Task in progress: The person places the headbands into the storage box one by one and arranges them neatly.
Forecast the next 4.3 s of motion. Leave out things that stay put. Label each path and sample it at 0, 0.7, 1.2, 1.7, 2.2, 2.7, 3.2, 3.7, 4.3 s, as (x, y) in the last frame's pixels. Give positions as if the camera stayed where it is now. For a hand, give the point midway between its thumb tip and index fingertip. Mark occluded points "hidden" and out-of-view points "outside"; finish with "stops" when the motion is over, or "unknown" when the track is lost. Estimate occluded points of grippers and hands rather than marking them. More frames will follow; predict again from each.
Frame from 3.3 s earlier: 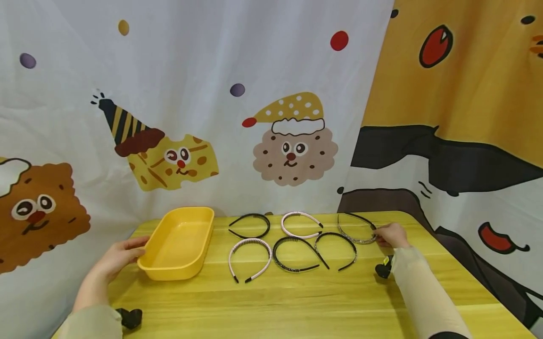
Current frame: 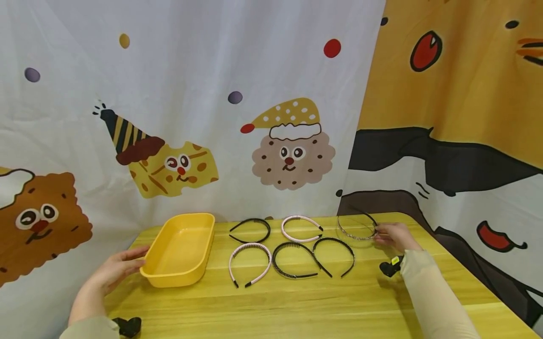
thin rhinestone headband: (356, 224) (353, 220) (348, 221) (339, 219) (337, 217) (330, 215) (324, 215) (318, 214) (310, 215)
right hand: (381, 228) (377, 222) (370, 221) (362, 217) (359, 216) (353, 213) (346, 212) (340, 212) (332, 212)

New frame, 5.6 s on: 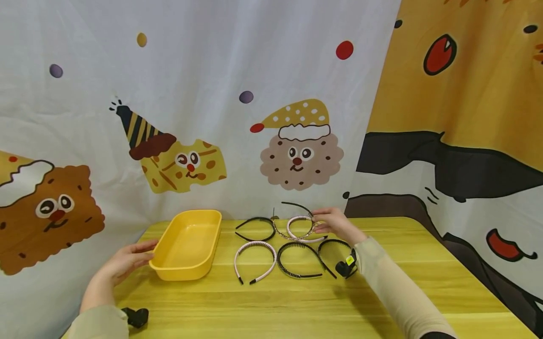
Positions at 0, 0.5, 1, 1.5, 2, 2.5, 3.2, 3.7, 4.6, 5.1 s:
thin rhinestone headband: (294, 221) (282, 223) (274, 223) (266, 224) (257, 223) (248, 222) (232, 221) (223, 224) (211, 228) (204, 232)
right hand: (314, 217) (303, 218) (295, 218) (287, 219) (278, 218) (268, 217) (253, 216) (244, 219) (232, 222) (225, 225)

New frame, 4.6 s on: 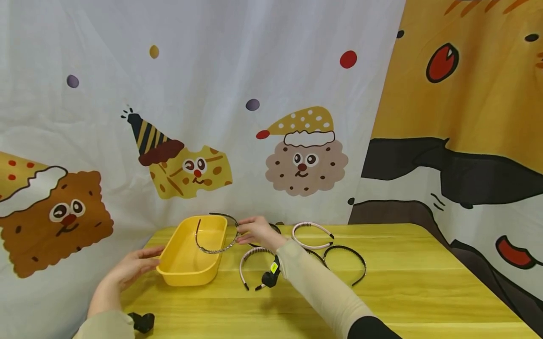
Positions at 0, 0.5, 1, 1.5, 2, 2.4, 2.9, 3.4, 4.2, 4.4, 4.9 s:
yellow plastic storage box: (193, 250) (194, 250) (198, 250) (203, 250) stops
thin rhinestone headband: (217, 233) (210, 237) (208, 240) (208, 240) (207, 242) (208, 243) (211, 247) (211, 254) stops
left hand: (163, 255) (163, 254) (168, 254) (174, 254) stops
right hand: (238, 227) (231, 230) (228, 233) (227, 234) (226, 235) (225, 237) (224, 237) (223, 240) (261, 227) (278, 225) (311, 231)

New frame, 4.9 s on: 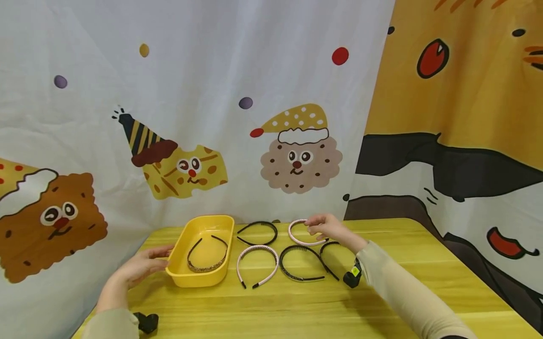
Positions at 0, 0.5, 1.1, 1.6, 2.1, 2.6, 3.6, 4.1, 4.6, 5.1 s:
black toothed headband: (339, 259) (339, 259) (339, 259) (341, 260) (342, 261) (343, 261) (330, 251) (317, 245) (304, 244) (286, 240)
right hand: (307, 228) (323, 235) (327, 245) (328, 246) (329, 247) (333, 246) (337, 233) (327, 228) (317, 229) (304, 228)

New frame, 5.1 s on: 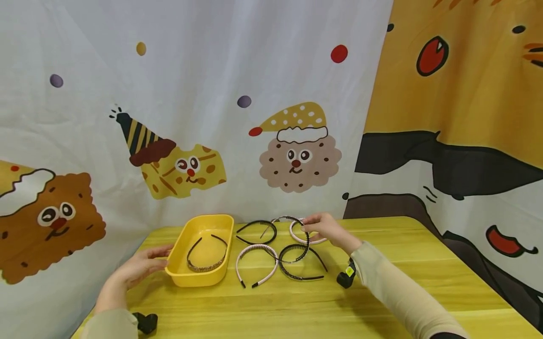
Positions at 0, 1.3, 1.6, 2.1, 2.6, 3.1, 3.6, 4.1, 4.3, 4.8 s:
black toothed headband: (285, 239) (247, 223) (237, 222) (228, 224) (219, 230) (214, 233) (213, 234) stops
right hand: (303, 228) (267, 214) (258, 213) (249, 216) (240, 221) (234, 224) (232, 226) (229, 229) stops

